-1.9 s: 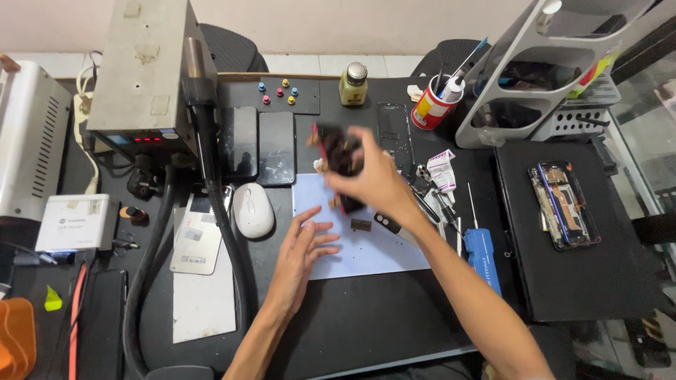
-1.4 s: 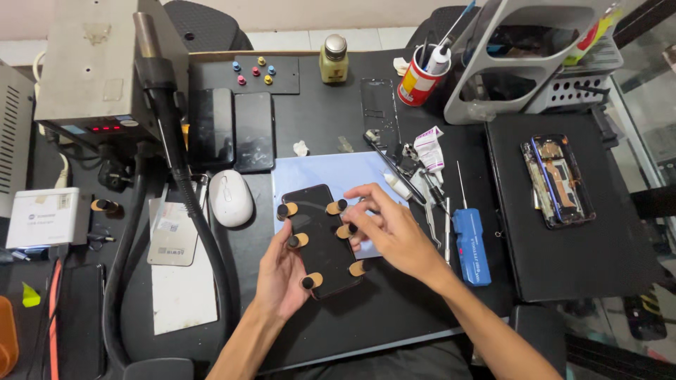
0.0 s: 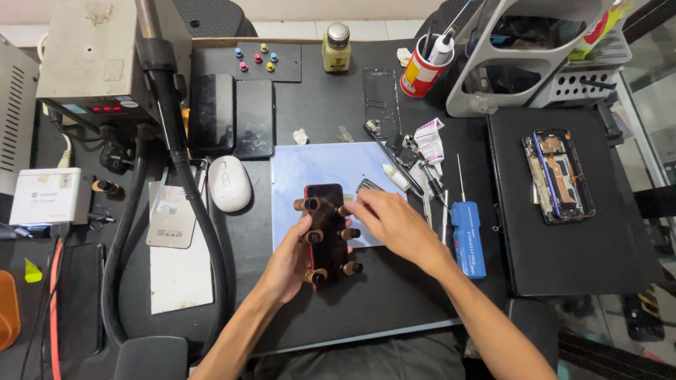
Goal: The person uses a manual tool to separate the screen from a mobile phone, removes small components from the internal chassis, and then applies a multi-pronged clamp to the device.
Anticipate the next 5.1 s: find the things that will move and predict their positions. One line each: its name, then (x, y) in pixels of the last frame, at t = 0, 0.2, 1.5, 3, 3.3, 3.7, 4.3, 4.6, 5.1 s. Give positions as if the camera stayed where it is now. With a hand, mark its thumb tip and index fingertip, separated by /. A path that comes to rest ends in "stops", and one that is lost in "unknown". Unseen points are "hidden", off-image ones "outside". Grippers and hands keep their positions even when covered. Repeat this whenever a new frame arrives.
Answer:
red-edged smartphone: (326, 233) (327, 233) (321, 232) (315, 234) (316, 235) (318, 237) (303, 226) stops
copper clamp with black knob: (350, 233) (350, 233) (346, 231) (340, 234) (342, 236) (343, 240) (329, 223) stops
copper clamp with black knob: (352, 268) (352, 268) (350, 266) (340, 272) (341, 273) (340, 276) (333, 260) stops
copper clamp with black knob: (314, 236) (313, 236) (305, 229) (296, 226) (299, 225) (301, 228) (285, 221) stops
copper clamp with black knob: (306, 204) (307, 203) (299, 199) (295, 195) (299, 196) (302, 198) (281, 191) stops
copper clamp with black knob: (316, 277) (315, 275) (308, 269) (293, 267) (295, 267) (296, 269) (288, 262) stops
left hand: (306, 217)/(337, 213) (305, 217)/(339, 216) (298, 210)/(336, 212) (290, 207)/(331, 212) (294, 207)/(334, 215) (297, 208)/(335, 217) (277, 203)/(318, 206) (283, 206)/(321, 211) (282, 205)/(322, 209)
right hand: (349, 206)/(355, 203) (354, 220)/(359, 193) (351, 214)/(344, 205) (348, 219)/(340, 203) (343, 224)/(343, 207) (351, 226)/(349, 212) (344, 220)/(358, 207) (333, 229)/(346, 225) (335, 230)/(344, 217)

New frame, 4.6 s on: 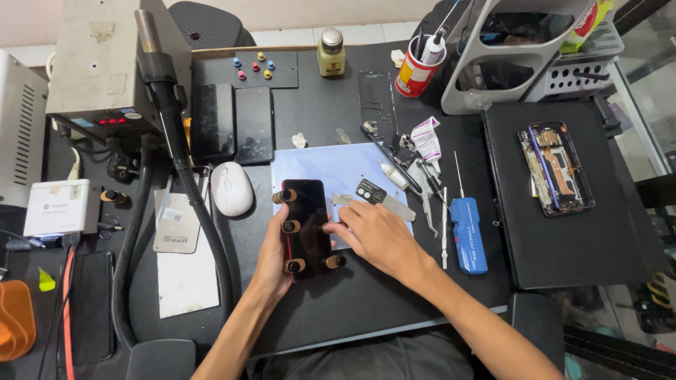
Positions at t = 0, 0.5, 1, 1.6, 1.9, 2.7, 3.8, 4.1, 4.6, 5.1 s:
red-edged smartphone: (306, 228) (305, 226) (302, 224) (306, 227) (295, 221) (288, 217) (280, 214) (280, 215) (294, 214) (327, 238)
copper clamp with black knob: (330, 227) (328, 226) (329, 223) (336, 227) (364, 220) hidden (363, 217) stops
copper clamp with black knob: (335, 261) (335, 261) (331, 258) (334, 261) (329, 248) (327, 238) (325, 280) (344, 275) (382, 225) (387, 225)
copper clamp with black knob: (290, 226) (289, 225) (286, 223) (289, 226) (273, 218) (269, 220) (260, 217) (261, 217) (278, 220) (314, 241)
copper clamp with black knob: (284, 196) (282, 195) (280, 193) (283, 195) (265, 189) (255, 191) (246, 190) (246, 191) (261, 194) (312, 207)
copper clamp with black knob: (295, 265) (292, 264) (290, 262) (293, 266) (284, 257) (287, 255) (279, 253) (280, 252) (301, 254) (319, 282)
left hand: (282, 208)/(320, 211) (281, 206)/(320, 210) (278, 204)/(319, 211) (282, 205)/(322, 211) (260, 199)/(305, 196) (253, 204)/(296, 195) (246, 201)/(289, 189) (246, 199)/(287, 188) (261, 205)/(299, 190) (305, 223)/(336, 232)
right hand: (331, 228)/(345, 224) (334, 230)/(342, 216) (331, 235)/(343, 225) (341, 235)/(342, 220) (369, 228)/(371, 213) (344, 248)/(334, 225) (332, 290)/(333, 264) (354, 284)/(345, 268) (382, 229)/(388, 216) (323, 242)/(338, 243)

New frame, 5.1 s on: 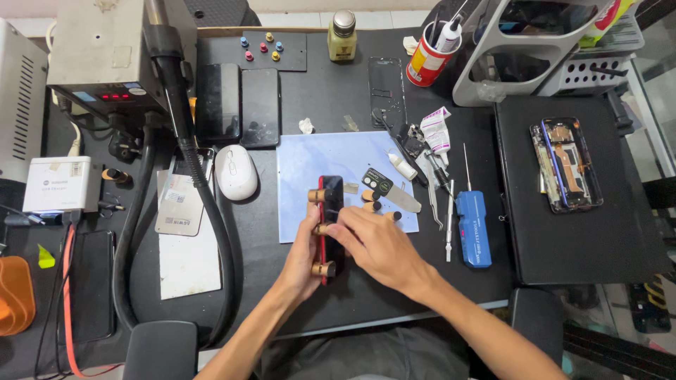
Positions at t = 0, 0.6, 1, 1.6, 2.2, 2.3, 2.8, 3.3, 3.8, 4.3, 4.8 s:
red-edged smartphone: (333, 227) (338, 238) (336, 234) (335, 241) (340, 239) (339, 239) (329, 225) (332, 229) (339, 232) stops
copper clamp with black knob: (322, 229) (321, 229) (321, 226) (321, 228) (326, 229) (325, 229) (390, 146) (381, 151) stops
copper clamp with black knob: (318, 195) (325, 198) (326, 195) (333, 198) (336, 199) (335, 199) (317, 185) (326, 187) (340, 193) (346, 197) (340, 194)
copper clamp with black knob: (323, 270) (322, 270) (319, 267) (314, 268) (318, 270) (317, 269) (306, 258) (313, 262) (324, 267) stops
left hand: (311, 210)/(342, 221) (308, 210)/(344, 211) (293, 207)/(347, 216) (301, 203)/(353, 225) (305, 206)/(351, 214) (304, 203)/(355, 221) (308, 201)/(348, 213) (318, 210)/(320, 174) (334, 217)/(331, 181) stops
right hand: (329, 230)/(344, 232) (334, 247)/(333, 224) (332, 237)/(337, 223) (338, 240)/(328, 226) (334, 244)/(332, 222) (333, 242)/(335, 223) (392, 156)/(399, 144) (371, 161)/(379, 149) (348, 203)/(358, 200) (353, 214)/(358, 190) (349, 217)/(363, 188)

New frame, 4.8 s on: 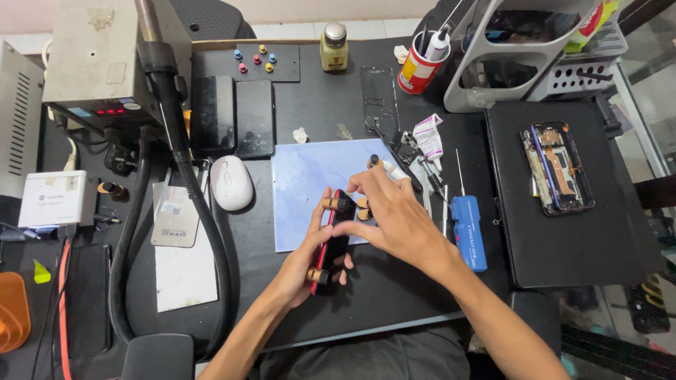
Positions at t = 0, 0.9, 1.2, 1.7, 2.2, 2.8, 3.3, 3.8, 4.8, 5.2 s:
red-edged smartphone: (333, 243) (330, 243) (333, 242) (333, 246) (300, 219) (290, 215) (288, 213) (286, 212) (299, 215) (302, 221)
copper clamp with black knob: (333, 203) (334, 204) (329, 201) (324, 185) (354, 155) stops
copper clamp with black knob: (318, 275) (317, 276) (313, 274) (314, 273) (288, 253) (297, 258) (297, 256) (297, 254) (362, 177) (357, 181)
left hand: (328, 227)/(326, 190) (326, 226)/(323, 189) (323, 226)/(330, 198) (324, 223)/(357, 241) (279, 205)/(313, 203) (286, 210)/(286, 181) (284, 210)/(281, 180) (282, 209)/(279, 180) (276, 203)/(303, 191) (301, 214)/(299, 203)
right hand: (342, 226)/(355, 196) (341, 222)/(345, 193) (337, 213)/(342, 201) (335, 194)/(338, 182) (339, 164)/(352, 150) (305, 255)/(314, 255) (305, 261)/(313, 251) (308, 270)/(311, 238) (358, 182)/(365, 173) (340, 184)/(350, 168)

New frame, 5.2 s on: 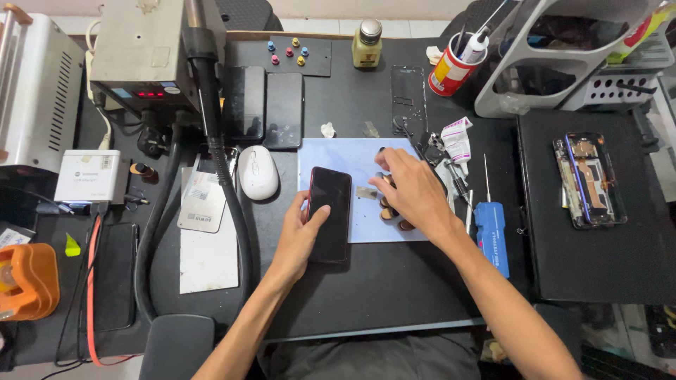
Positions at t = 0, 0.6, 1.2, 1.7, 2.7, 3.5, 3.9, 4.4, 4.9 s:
red-edged smartphone: (328, 215) (328, 212) (319, 206) (326, 205) stops
black smartphone: (284, 111) (287, 112) (320, 96) (359, 175) (382, 157) (320, 187) (323, 192) (321, 196) (318, 208)
copper clamp with black knob: (388, 213) (388, 213) (388, 213) hidden hidden (382, 215) (361, 223) (355, 218) (353, 220)
left hand: (328, 208)/(327, 197) (327, 213)/(313, 200) (322, 211)/(301, 179) (326, 193)/(330, 178) (373, 196)/(380, 172) (337, 224)/(333, 198) (341, 227)/(337, 201) (343, 231)/(336, 214) (341, 234)/(338, 223)
right hand: (372, 181)/(384, 166) (300, 118)/(317, 97) (333, 96)/(341, 108) (382, 180)/(376, 184) (400, 173)/(395, 170) (394, 222)/(387, 213) (381, 234)/(365, 221) (368, 225)/(377, 225) (363, 219)/(370, 238)

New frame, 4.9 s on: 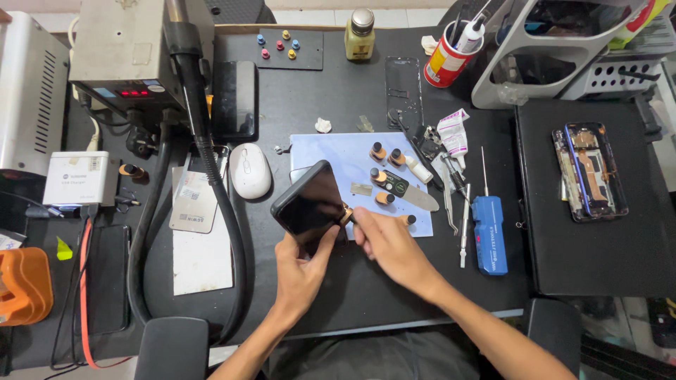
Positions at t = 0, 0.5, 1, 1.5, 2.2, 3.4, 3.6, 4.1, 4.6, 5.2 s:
black smartphone: (309, 205) (314, 205) (317, 209) (317, 199) (351, 234) (322, 263) (321, 248) (324, 237) (323, 238) (321, 255)
copper clamp with black knob: (348, 215) (355, 215) (353, 215) (356, 226) (387, 275) (351, 315) (358, 283) (354, 261) (356, 264) hidden
copper clamp with black knob: (378, 175) (378, 175) (378, 175) (378, 175) (378, 175) (374, 173) (359, 181) (347, 203) (348, 210) (334, 225)
left hand: (334, 231)/(331, 220) (337, 232)/(333, 221) (338, 233)/(335, 224) (343, 236)/(334, 216) (343, 235)/(348, 210) (321, 226)/(344, 214) (325, 221)/(337, 204) (334, 226)/(334, 194) (334, 230)/(338, 208) (332, 243)/(317, 213)
right hand: (356, 215)/(364, 234) (361, 226)/(369, 226) (359, 224)/(368, 225) (363, 215)/(372, 217) (364, 224)/(367, 222) (374, 179)/(374, 169) (374, 184)/(371, 170) (356, 207)/(359, 204) (347, 222)/(356, 209) (357, 231)/(363, 247)

